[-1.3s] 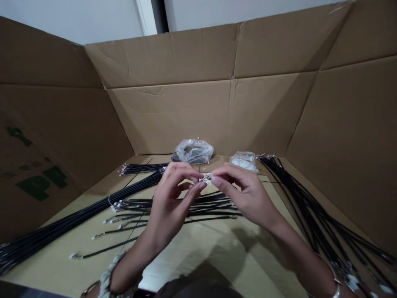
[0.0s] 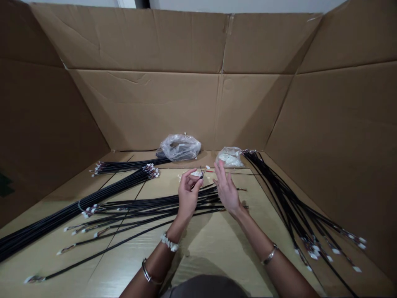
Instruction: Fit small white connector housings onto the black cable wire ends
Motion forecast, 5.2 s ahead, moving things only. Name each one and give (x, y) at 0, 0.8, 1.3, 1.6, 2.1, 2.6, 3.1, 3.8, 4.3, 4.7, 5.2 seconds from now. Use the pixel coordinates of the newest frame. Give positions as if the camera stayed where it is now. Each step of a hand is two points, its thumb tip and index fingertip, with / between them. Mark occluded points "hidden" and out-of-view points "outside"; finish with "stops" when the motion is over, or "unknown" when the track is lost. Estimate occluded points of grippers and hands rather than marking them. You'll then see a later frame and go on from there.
left hand: (199, 177)/(197, 170) (206, 187)/(203, 181) (202, 186)/(195, 174) (215, 197)/(206, 174) (212, 199)/(189, 162) (193, 181)/(189, 172) (194, 184)/(191, 177) (213, 204)/(212, 195) (209, 196)/(207, 190) (206, 194)/(204, 187) (205, 194)/(202, 186)
right hand: (218, 171)/(215, 163) (218, 176)/(207, 169) (211, 191)/(219, 164) (194, 234)/(196, 180) (196, 209)/(208, 163) (213, 182)/(214, 173) (213, 184)/(214, 177) (208, 189)/(209, 184) (206, 187)/(206, 183) (206, 185)/(205, 181) (205, 186)/(205, 181)

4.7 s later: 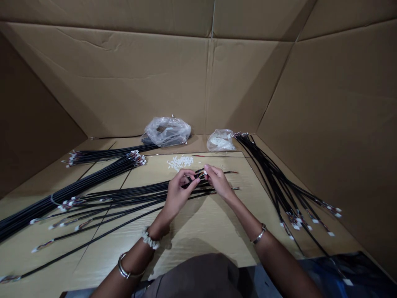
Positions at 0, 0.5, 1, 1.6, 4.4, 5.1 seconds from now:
black cable with wire ends: (131, 191) (130, 193) (129, 194) (127, 192) (127, 192) (123, 193)
small white connector housing: (205, 172) (199, 173) stops

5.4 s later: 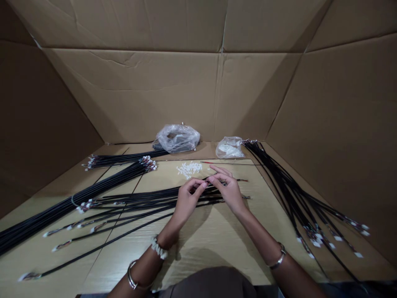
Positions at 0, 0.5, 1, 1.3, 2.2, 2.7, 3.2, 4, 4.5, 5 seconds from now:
black cable with wire ends: (138, 198) (138, 198) (129, 206) (129, 205) (130, 204) (129, 203) (130, 205) (132, 199) (127, 204) (126, 205)
left hand: (206, 184)/(205, 179) (205, 183)/(204, 178) (204, 182)/(202, 178) (206, 184)/(204, 180) (206, 184)/(204, 179) (199, 181)/(198, 174) (203, 183)/(201, 176) (195, 177)/(195, 172) (199, 181)/(199, 174) (204, 184)/(203, 176)

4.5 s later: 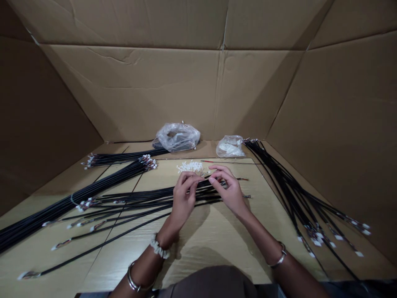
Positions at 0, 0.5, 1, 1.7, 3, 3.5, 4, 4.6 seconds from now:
left hand: (200, 180)/(199, 173) (205, 183)/(203, 175) (207, 186)/(206, 179) (209, 191)/(207, 184) stops
right hand: (208, 177)/(209, 179) (207, 178)/(208, 181) (208, 175)/(205, 171) (207, 177)/(204, 175) stops

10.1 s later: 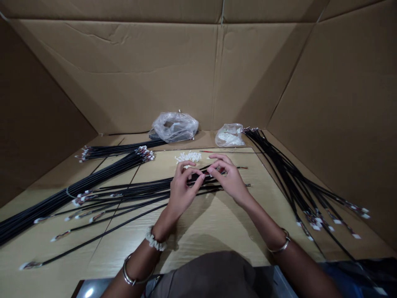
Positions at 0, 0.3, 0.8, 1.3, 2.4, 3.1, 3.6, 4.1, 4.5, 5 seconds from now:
right hand: (206, 168)/(208, 171) (204, 167)/(202, 164) (203, 172)/(200, 172) (205, 169)/(202, 170) (203, 170)/(200, 169) (204, 170)/(203, 174) stops

